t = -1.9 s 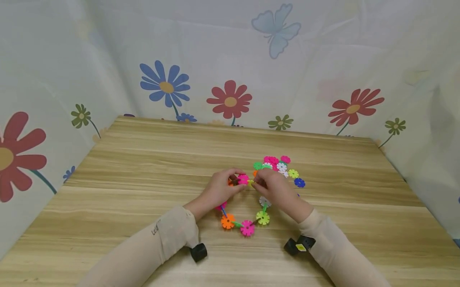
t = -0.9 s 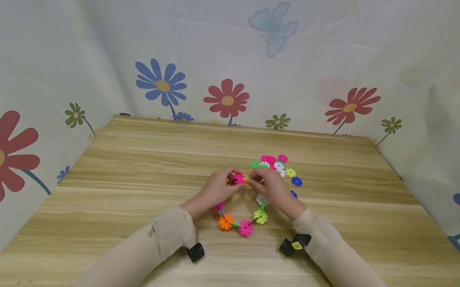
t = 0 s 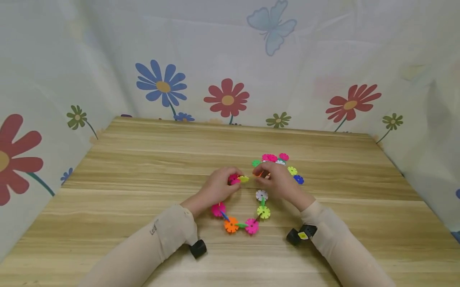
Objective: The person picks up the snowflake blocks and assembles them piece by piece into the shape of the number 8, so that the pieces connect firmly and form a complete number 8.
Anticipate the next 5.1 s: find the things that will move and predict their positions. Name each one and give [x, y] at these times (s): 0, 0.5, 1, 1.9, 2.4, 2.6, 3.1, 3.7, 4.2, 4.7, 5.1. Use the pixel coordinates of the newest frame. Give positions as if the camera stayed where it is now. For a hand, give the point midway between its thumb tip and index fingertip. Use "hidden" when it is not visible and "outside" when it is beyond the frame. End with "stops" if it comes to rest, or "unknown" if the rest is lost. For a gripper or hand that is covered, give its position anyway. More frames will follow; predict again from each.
pink snowflake block: [272, 159] [272, 159] [272, 159] [272, 156] [271, 155] [266, 159] [253, 175] [251, 176] [250, 175] stops
left hand: [238, 179] [239, 180] [239, 179] [238, 179] [238, 179] [238, 178] [238, 176] [238, 176] [239, 175] [238, 170] [240, 172]
right hand: [249, 176] [265, 156] [267, 155] [267, 153] [266, 154] [262, 159] [249, 171] [248, 173] [245, 172] stops

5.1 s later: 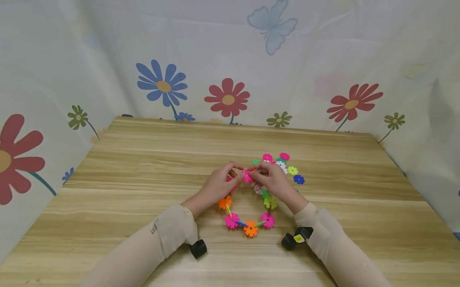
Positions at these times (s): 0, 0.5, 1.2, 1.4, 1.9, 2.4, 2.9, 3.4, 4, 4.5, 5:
yellow snowflake block: [239, 176] [237, 181] [235, 183] stops
white snowflake block: [281, 165] [281, 165] [280, 166] [280, 166] [279, 166] [281, 166] [280, 167] [270, 166] [250, 179] stops
left hand: [240, 171] [243, 176] [240, 179] [239, 181] [239, 182] [239, 183] [239, 184] [239, 182] stops
right hand: [244, 172] [245, 173] [263, 168] [268, 167] [276, 168] [277, 165] [277, 165] [266, 166] [249, 180] [246, 181] [243, 181]

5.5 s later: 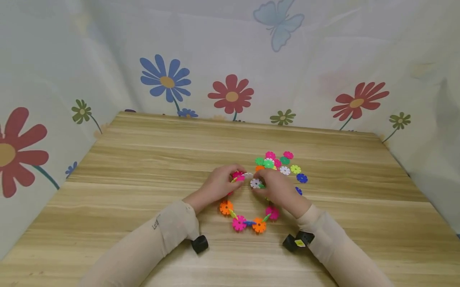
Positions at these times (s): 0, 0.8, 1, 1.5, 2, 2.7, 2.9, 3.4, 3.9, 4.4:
multicolored snowflake block assembly: [249, 201] [249, 200] [248, 200] [248, 199] [247, 197] [244, 191] stops
yellow snowflake block: [234, 179] hidden hidden hidden hidden hidden hidden [227, 172] stops
pink snowflake block: [239, 176] [237, 176] [237, 175] [236, 174] [236, 173] [236, 169] stops
white snowflake block: [248, 175] [247, 177] [247, 178] [246, 176] [245, 174] [242, 168] stops
left hand: [241, 176] [241, 177] [240, 176] [239, 174] [238, 172] [231, 162] [229, 162] [226, 158] [233, 163] [252, 196]
right hand: [248, 184] [249, 180] [248, 180] [247, 178] [246, 175] [244, 170] [243, 169] [243, 169] [254, 163] [276, 175]

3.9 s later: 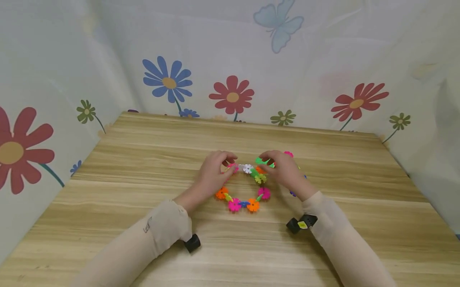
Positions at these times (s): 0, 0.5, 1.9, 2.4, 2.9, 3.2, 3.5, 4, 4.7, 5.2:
multicolored snowflake block assembly: [242, 187] [242, 187] [234, 177] [234, 176] [234, 176] [234, 177] [234, 177] [234, 177] [230, 174] [226, 174]
yellow snowflake block: [227, 171] [227, 171] [222, 161] [222, 160] [222, 161] [221, 162] [221, 161] [222, 162] [217, 158] [212, 160]
pink snowflake block: [233, 167] [232, 168] [228, 159] [229, 158] [228, 159] [227, 159] [227, 159] [227, 159] [223, 156] [217, 157]
white snowflake block: [241, 167] [240, 167] [235, 158] [236, 158] [235, 158] [234, 158] [234, 158] [234, 158] [230, 155] [224, 155]
blue snowflake block: [293, 193] [293, 193] [293, 189] [272, 184] [256, 191] [253, 193] [251, 193] [251, 192] [245, 186] [244, 189]
left hand: [233, 163] [251, 195] [241, 192] [241, 192] [242, 191] [242, 191] [242, 191] [243, 191] [243, 186] [241, 186]
right hand: [254, 162] [275, 175] [289, 186] [271, 184] [255, 191] [252, 193] [251, 193] [251, 192] [244, 185] [252, 178]

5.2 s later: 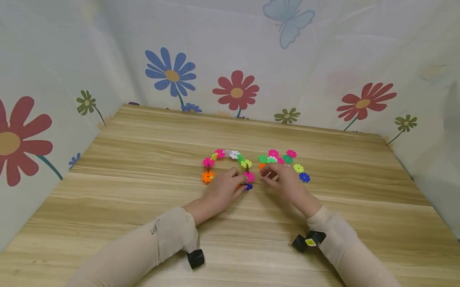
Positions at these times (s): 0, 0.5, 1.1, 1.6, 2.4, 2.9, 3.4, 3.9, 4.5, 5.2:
pink snowflake block: [278, 170] [278, 170] [278, 170] [278, 170] [276, 158] [271, 170] [261, 185] [257, 186] stops
right hand: [255, 176] [273, 154] [268, 151] [267, 154] [273, 155] [267, 167] [256, 181] [254, 182] stops

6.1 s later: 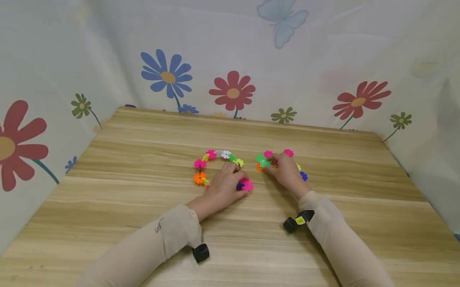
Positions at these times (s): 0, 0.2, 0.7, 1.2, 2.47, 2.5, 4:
green snowflake block: [264, 163] [264, 163] [265, 164] [261, 177] [254, 184] stops
right hand: [260, 165] [261, 165] [263, 166] [259, 179] [249, 187] [249, 187] [273, 158]

